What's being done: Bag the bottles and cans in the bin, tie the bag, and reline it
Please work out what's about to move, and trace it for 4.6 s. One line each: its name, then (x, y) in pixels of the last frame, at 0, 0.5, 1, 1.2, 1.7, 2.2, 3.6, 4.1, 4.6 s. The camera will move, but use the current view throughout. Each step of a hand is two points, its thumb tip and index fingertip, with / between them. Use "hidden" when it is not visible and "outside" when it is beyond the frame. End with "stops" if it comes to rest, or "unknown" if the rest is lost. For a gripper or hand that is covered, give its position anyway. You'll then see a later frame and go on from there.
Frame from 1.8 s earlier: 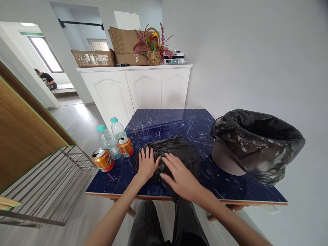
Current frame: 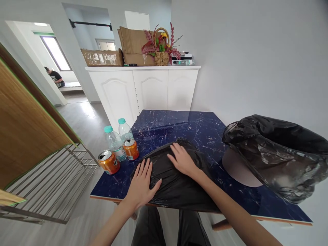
opaque black spare trash bag: (174, 178) (177, 178) (173, 175) (175, 177) (167, 171) (166, 168) (173, 165) (175, 164) (174, 160)
left hand: (160, 181)/(154, 162) (159, 181)/(154, 162) (141, 206)/(144, 183) (142, 203)/(144, 191) (136, 180)/(133, 176) (132, 179)/(132, 171) (174, 182)/(177, 166) (174, 178)/(175, 163) (174, 179)/(174, 161)
right hand: (169, 155)/(169, 146) (181, 140)/(182, 136) (202, 211)/(189, 189) (215, 210)/(198, 203) (187, 157)/(179, 143) (162, 160)/(165, 150) (180, 151)/(184, 138) (172, 158)/(173, 149) (174, 177)/(170, 161)

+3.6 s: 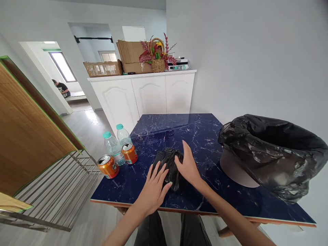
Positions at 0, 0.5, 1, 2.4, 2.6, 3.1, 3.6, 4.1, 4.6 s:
opaque black spare trash bag: (170, 168) (173, 168) (171, 163) (177, 170) (175, 169) (179, 170) (188, 151) (210, 140) (212, 140)
left hand: (170, 185)/(173, 169) (171, 181)/(172, 166) (171, 181)/(171, 164) (177, 178)/(180, 161) (174, 177)/(175, 161) (163, 170)/(162, 158) (161, 169)/(158, 159) (161, 168)/(158, 160) (162, 169)/(159, 163)
right hand: (176, 153)/(180, 141) (170, 161)/(171, 152) (170, 180)/(167, 164) (177, 175)/(172, 162) (177, 173)/(172, 161) (167, 199)/(167, 179) (177, 163)/(182, 154) (203, 143)/(210, 142) (199, 144)/(209, 144)

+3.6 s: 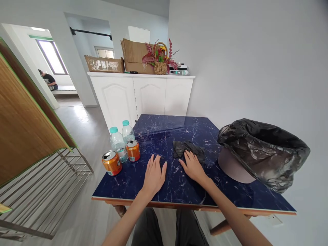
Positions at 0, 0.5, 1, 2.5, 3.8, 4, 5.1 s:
opaque black spare trash bag: (189, 150) (207, 142) stops
left hand: (166, 165)/(161, 157) (166, 165)/(162, 157) (166, 166)/(163, 160) (161, 180)/(162, 168) (159, 179)/(162, 170) stops
right hand: (180, 160)/(183, 153) (203, 143)/(209, 142) (199, 144)/(207, 144) (198, 176)/(199, 165) (200, 176)/(199, 165) (200, 176)/(200, 165) (281, 154)/(285, 133)

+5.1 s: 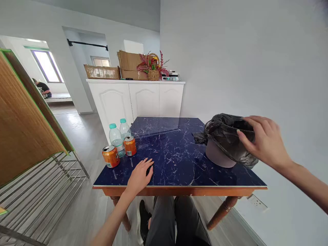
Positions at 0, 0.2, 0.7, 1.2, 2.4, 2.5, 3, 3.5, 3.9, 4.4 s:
mauve plastic bin: (225, 146) (226, 146) (207, 149) (174, 149) (177, 148) stops
translucent black bin liner: (232, 137) (231, 138) (213, 141) (177, 141) (190, 136) stops
clear bottle with teal cap: (126, 131) (126, 131) (126, 131) (126, 131) (126, 131) (128, 130) (165, 93) (176, 122) (174, 124) (168, 127)
left hand: (153, 168)/(155, 163) (152, 168)/(155, 163) (152, 168)/(155, 164) (152, 168)/(155, 164) (129, 122)/(128, 120) (131, 122)/(130, 118) (159, 80)/(150, 63) (179, 113)/(180, 102) (180, 116)/(182, 105) (172, 128)/(172, 124)
right hand: (239, 133)/(242, 118) (239, 128)/(238, 128) (211, 137)/(215, 138) (179, 141)/(180, 135) (208, 159)/(207, 163) stops

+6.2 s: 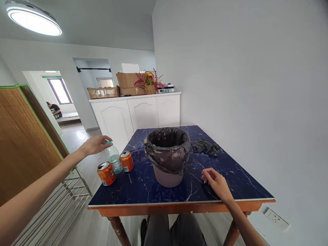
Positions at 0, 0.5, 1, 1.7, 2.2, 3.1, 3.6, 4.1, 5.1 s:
clear bottle with teal cap: (114, 158) (133, 114) (168, 140) hidden hidden hidden hidden hidden hidden
orange soda can: (127, 161) (127, 161) (127, 161) (128, 163) (139, 124) (172, 146) (172, 146) (172, 146) hidden
orange soda can: (107, 174) (107, 174) (107, 174) (107, 174) (107, 174) (109, 176) (141, 128) (165, 141) (165, 141)
left hand: (116, 144)/(112, 143) (127, 104)/(124, 98) (174, 140)/(175, 136) (133, 158)/(132, 150) (135, 125)/(130, 118) (118, 172)/(112, 168) (136, 119)/(134, 122) (156, 125)/(152, 126) (150, 131)/(149, 136)
right hand: (203, 171)/(203, 175) (203, 170)/(203, 175) (203, 171)/(203, 175) (202, 171)/(203, 176) (202, 171)/(202, 176) (203, 172)/(203, 176) (203, 171)/(203, 176) (204, 171)/(203, 175) (189, 143)/(190, 146)

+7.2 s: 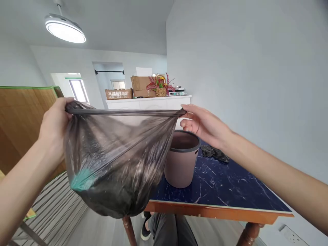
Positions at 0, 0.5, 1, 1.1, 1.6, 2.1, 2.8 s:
translucent black bin liner: (120, 161) (132, 163) (124, 187) (123, 189) (122, 192) (129, 199) (131, 197)
right hand: (181, 106)/(184, 110) (170, 145)/(179, 154) (177, 170)/(182, 178) (176, 171)/(181, 175) (184, 170)/(183, 181) (190, 167)/(187, 173) (188, 167)/(186, 175)

